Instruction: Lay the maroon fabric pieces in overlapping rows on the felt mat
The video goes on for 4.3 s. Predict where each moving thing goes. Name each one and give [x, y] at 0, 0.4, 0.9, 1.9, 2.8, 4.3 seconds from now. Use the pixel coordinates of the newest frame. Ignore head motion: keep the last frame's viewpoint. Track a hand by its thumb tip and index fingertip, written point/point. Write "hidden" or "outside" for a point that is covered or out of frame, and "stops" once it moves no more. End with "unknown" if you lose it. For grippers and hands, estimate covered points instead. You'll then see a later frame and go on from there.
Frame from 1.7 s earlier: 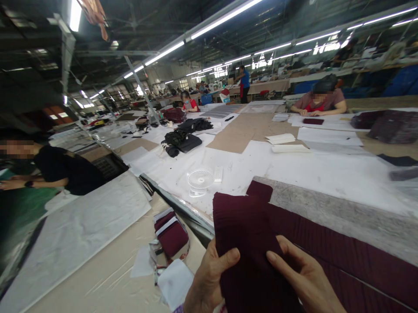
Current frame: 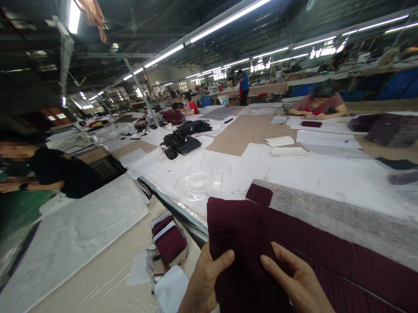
fanned batch of maroon fabric pieces: [248, 263] [251, 264] [251, 266] [253, 271] [252, 271] [247, 262]
left hand: [236, 251]/[232, 226] [239, 254]/[236, 230] [239, 257]/[237, 238] [242, 258]/[238, 239] [229, 247]/[234, 233] [236, 255]/[232, 232]
right hand: [259, 257]/[263, 267] [265, 254]/[264, 235] [267, 259]/[263, 241] [261, 265]/[251, 243] [261, 262]/[251, 248] [260, 253]/[250, 248]

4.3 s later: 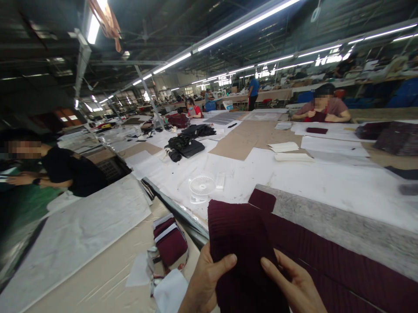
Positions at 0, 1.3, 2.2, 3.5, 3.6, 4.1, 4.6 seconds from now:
small stack of maroon fabric pieces: [240, 247] [239, 253] [237, 250] [227, 245] [226, 246] [252, 244] outside
fanned batch of maroon fabric pieces: [249, 264] [247, 270] [245, 266] [254, 273] [254, 276] outside outside
left hand: [238, 256]/[234, 235] [236, 262]/[235, 243] [233, 256]/[230, 236] [211, 234]/[228, 231] [208, 231]/[229, 228] [243, 243]/[242, 233] [368, 296]/[370, 296]
right hand: [261, 257]/[252, 251] [261, 257]/[258, 237] [254, 262]/[244, 249] [265, 267]/[262, 260] [266, 270]/[265, 266] [358, 299]/[359, 303] outside

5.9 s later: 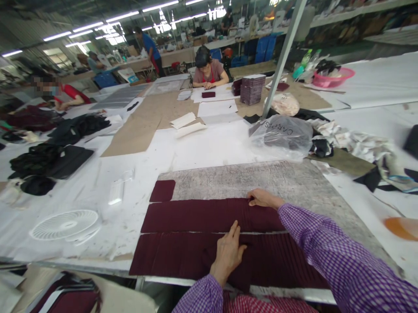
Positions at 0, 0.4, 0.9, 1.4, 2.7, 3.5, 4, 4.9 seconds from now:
left hand: [243, 247]/[241, 227] [241, 244]/[239, 224] [239, 242]/[232, 222] [241, 243]/[240, 225] [241, 242]/[239, 225] [241, 243]/[241, 220] [241, 243]/[243, 224] [241, 243]/[243, 223]

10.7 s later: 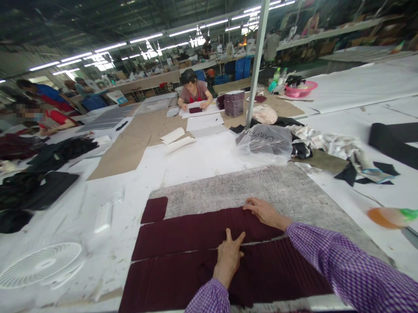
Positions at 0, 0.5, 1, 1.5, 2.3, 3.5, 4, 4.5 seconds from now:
left hand: [241, 256]/[244, 232] [241, 256]/[244, 232] [241, 256]/[244, 232] [251, 251]/[248, 229] [253, 253]/[255, 234] stops
right hand: [252, 211]/[246, 208] [264, 203]/[266, 202] [263, 206]/[264, 204] [262, 206]/[262, 202] [282, 224]/[284, 224] [248, 209]/[249, 207] [245, 208]/[245, 206] [251, 211]/[250, 206]

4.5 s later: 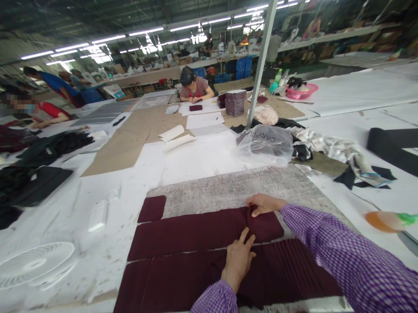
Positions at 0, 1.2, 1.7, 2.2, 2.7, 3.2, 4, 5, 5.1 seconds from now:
small stack of maroon fabric pieces: [236, 278] [236, 278] [236, 278] [236, 278] [236, 278] [236, 278] [236, 278] outside outside
left hand: [254, 256]/[256, 236] [253, 256]/[255, 235] [253, 257]/[255, 235] [253, 257]/[255, 235] [252, 255]/[247, 228] [253, 257]/[254, 233] [249, 266]/[244, 240] outside unknown
right hand: [252, 212]/[250, 208] [253, 211]/[249, 206] [245, 215]/[245, 211] [261, 212]/[262, 208] [263, 212]/[264, 209] [254, 212]/[249, 204] [254, 218]/[254, 202] [172, 254]/[164, 247] outside/[117, 288]

